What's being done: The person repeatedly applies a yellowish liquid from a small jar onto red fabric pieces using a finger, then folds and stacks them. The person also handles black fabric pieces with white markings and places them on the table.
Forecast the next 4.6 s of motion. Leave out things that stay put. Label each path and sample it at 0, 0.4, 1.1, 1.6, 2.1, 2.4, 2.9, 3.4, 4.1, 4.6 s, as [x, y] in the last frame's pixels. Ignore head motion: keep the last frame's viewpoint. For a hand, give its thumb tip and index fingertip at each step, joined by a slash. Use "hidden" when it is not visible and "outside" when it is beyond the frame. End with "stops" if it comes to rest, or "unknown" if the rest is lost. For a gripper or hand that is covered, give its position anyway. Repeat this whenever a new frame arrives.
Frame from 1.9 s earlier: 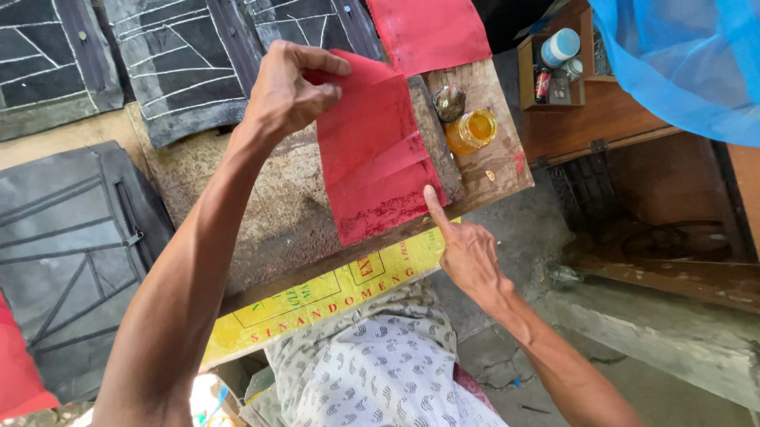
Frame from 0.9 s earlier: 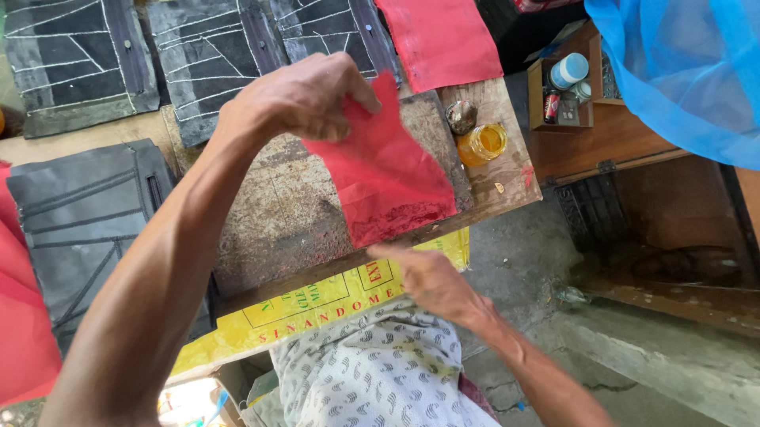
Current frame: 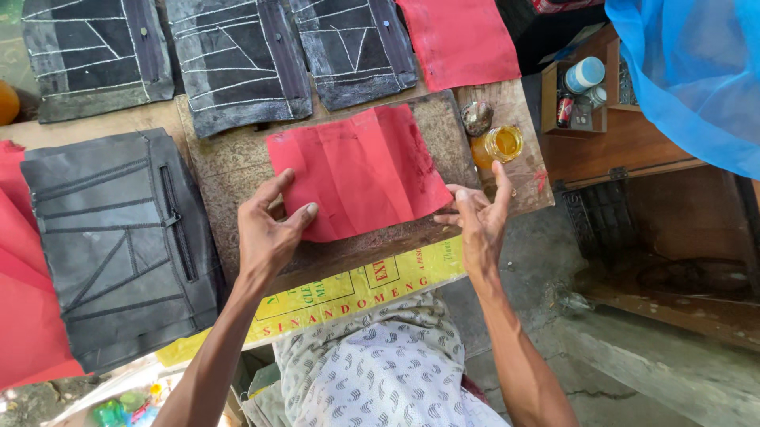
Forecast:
red fabric piece: [359, 171] [369, 177] [389, 182] stops
left hand: [314, 206]/[291, 166] [320, 222]/[306, 173] [343, 233]/[328, 178] [337, 232]/[328, 184] [332, 236]/[325, 176] [333, 239]/[326, 173] [331, 241]/[320, 173] [317, 224]/[310, 175] [316, 215]/[310, 174] [318, 212]/[309, 169]
right hand: [461, 191]/[495, 160] [461, 195]/[503, 162] [524, 190]/[550, 166] [529, 168]/[503, 148] [559, 185]/[536, 175] [460, 272]/[463, 209] [418, 279]/[418, 222] [457, 263]/[458, 199] [373, 292]/[346, 237] [370, 284]/[330, 238]

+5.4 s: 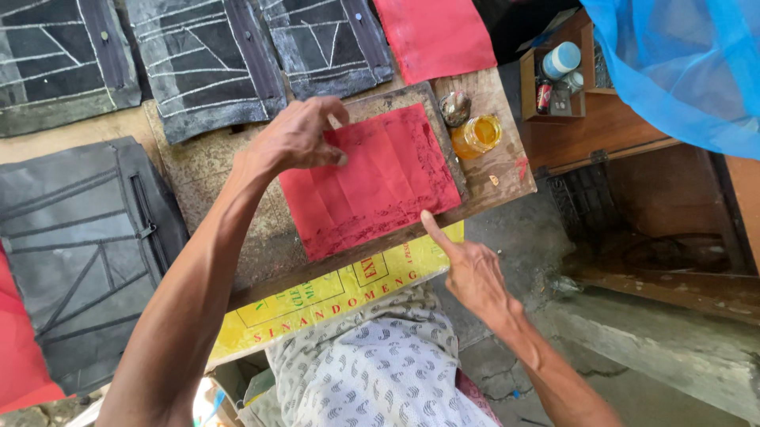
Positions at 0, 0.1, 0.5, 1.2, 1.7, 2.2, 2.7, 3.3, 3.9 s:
red fabric piece: [370, 180] [370, 180] [374, 185] [371, 167] [380, 164] [336, 136] [277, 132] [370, 105] [377, 158]
left hand: [341, 159]/[343, 127] [336, 166]/[341, 147] [347, 150]/[357, 152] [381, 160]/[422, 94] [351, 178]/[325, 106] [274, 138]/[250, 73] [267, 98]/[223, 24] [357, 163]/[291, 72] [362, 209]/[322, 139]
right hand: [460, 262]/[426, 212] [460, 259]/[442, 200] [355, 288]/[326, 237] [444, 250]/[445, 201] [431, 187]/[469, 149] [548, 185]/[546, 167] [413, 199]/[358, 175] [451, 170]/[515, 113] [458, 204]/[508, 165]

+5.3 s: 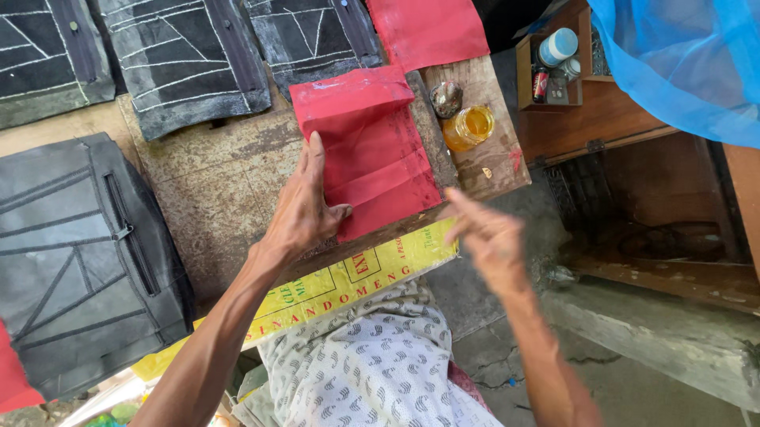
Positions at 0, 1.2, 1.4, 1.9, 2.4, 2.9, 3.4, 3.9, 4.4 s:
red fabric piece: [367, 152] [367, 152] [367, 152] [367, 152] [367, 152] [367, 152] [371, 154] [370, 155] [381, 158]
left hand: [348, 210]/[307, 130] [335, 194]/[320, 135] [335, 193]/[315, 138] [336, 176]/[308, 118] [331, 159]/[278, 104] [334, 146]/[283, 95] [332, 85]/[270, 45] [338, 103]/[315, 49] [350, 161]/[341, 76]
right hand: [470, 234]/[452, 192] [379, 276]/[358, 216] [423, 254]/[417, 192] [404, 261]/[375, 203] [433, 252]/[408, 192] [450, 257]/[419, 203] [403, 281]/[355, 232] [377, 319]/[354, 248] [458, 74]/[407, 59]

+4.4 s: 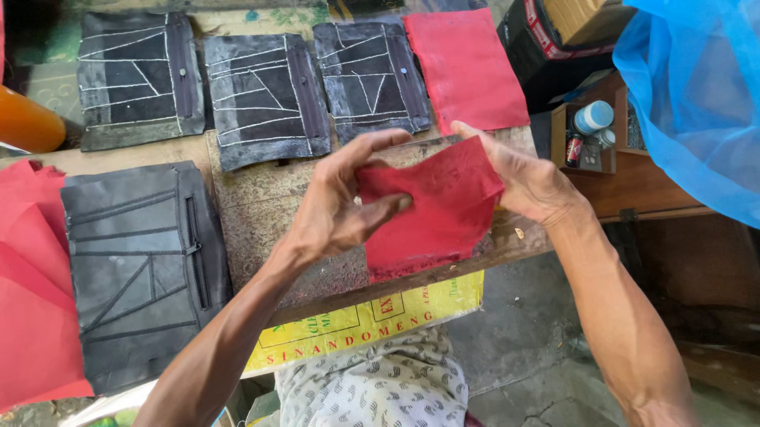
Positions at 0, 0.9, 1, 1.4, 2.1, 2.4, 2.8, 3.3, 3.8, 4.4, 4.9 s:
red fabric piece: [430, 208] [390, 100] [391, 99] [389, 99] [378, 94] stops
red fabric piece: [33, 285] [33, 285] [33, 285] [33, 285] [33, 285] [33, 285] [33, 285] [33, 285] [30, 286] [42, 293] [225, 239]
left hand: [402, 208]/[404, 134] [358, 53]/[339, 20] [352, 49]/[336, 19] [349, 52]/[335, 21] [341, 31]/[319, 3] [248, 39]/outside [118, 305]/[88, 297] [56, 289]/[37, 298] [52, 283]/[1, 309] outside/[3, 330] [286, 287]/[274, 279]
right hand: [508, 142]/[458, 120] [424, 62]/[444, 7] [420, 60]/[439, 5] [420, 54]/[438, 2] [381, 117]/[387, 21] [383, 115]/[367, 33] [384, 95]/[355, 14] [390, 76]/[366, 33] [363, 136]/[352, 76] [222, 309]/[249, 215] [349, 228]/[327, 189]

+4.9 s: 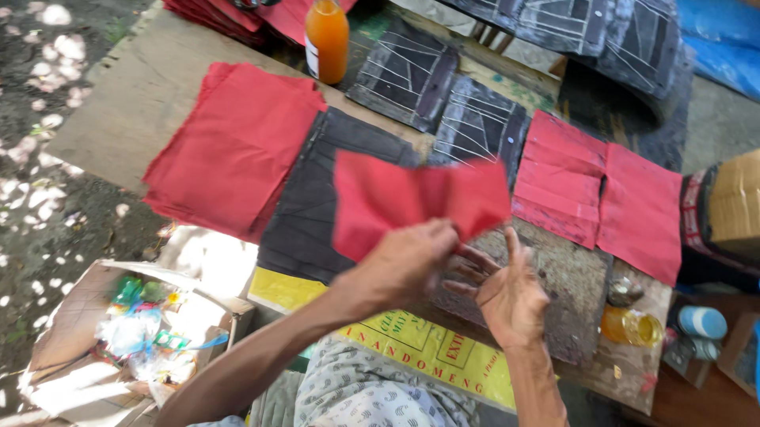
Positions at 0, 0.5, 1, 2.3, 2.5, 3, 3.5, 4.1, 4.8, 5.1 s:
red fabric piece: [416, 202] [447, 250] [506, 278] [542, 287] stops
left hand: [450, 261]/[448, 250] [428, 361]/[435, 349] [456, 280]/[456, 266] [474, 303]/[488, 260] [474, 306]/[486, 261] [468, 297]/[485, 258] [474, 296]/[490, 260] [466, 292]/[490, 239] [470, 275]/[492, 241] [467, 272]/[488, 238]
right hand: [529, 255]/[506, 221] [506, 305]/[546, 282] [550, 345]/[618, 340] [575, 368]/[633, 382] [595, 378]/[637, 387] [630, 377]/[624, 336] [652, 388]/[641, 355] [533, 407]/[569, 362] [496, 367]/[533, 327] [502, 378]/[534, 333]

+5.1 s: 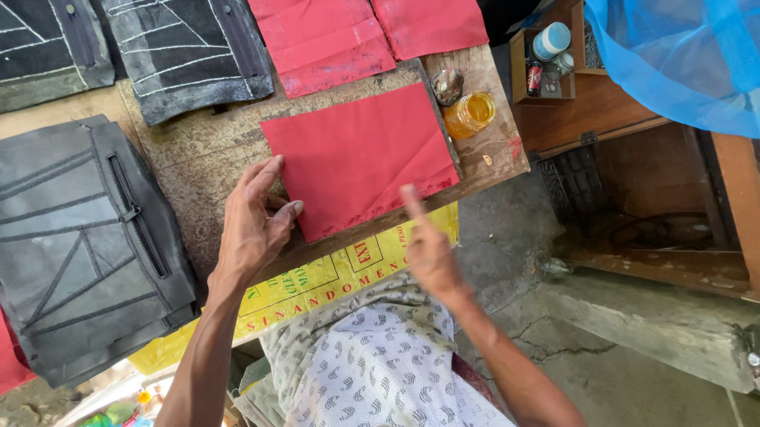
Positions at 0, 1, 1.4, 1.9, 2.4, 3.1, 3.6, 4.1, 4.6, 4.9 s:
red fabric piece: [362, 160] [362, 160] [362, 160] [362, 160] [362, 160] [362, 160] [376, 161] [384, 174] [424, 97] [373, 147]
left hand: [296, 206]/[282, 155] [297, 202]/[285, 164] [292, 198]/[282, 165] [292, 198]/[283, 163] [291, 197]/[281, 163] [303, 176]/[296, 147] [318, 135]/[347, 130] [344, 188]/[408, 162] [391, 165]/[363, 78] [352, 191]/[335, 123]
right hand: [413, 246]/[406, 189] [491, 143]/[481, 128] [497, 169]/[494, 160] [426, 249]/[433, 185] [403, 252]/[394, 190] [425, 247]/[407, 190] [474, 232]/[450, 198] [497, 151]/[471, 124] [509, 157]/[493, 126] [505, 194]/[477, 181]

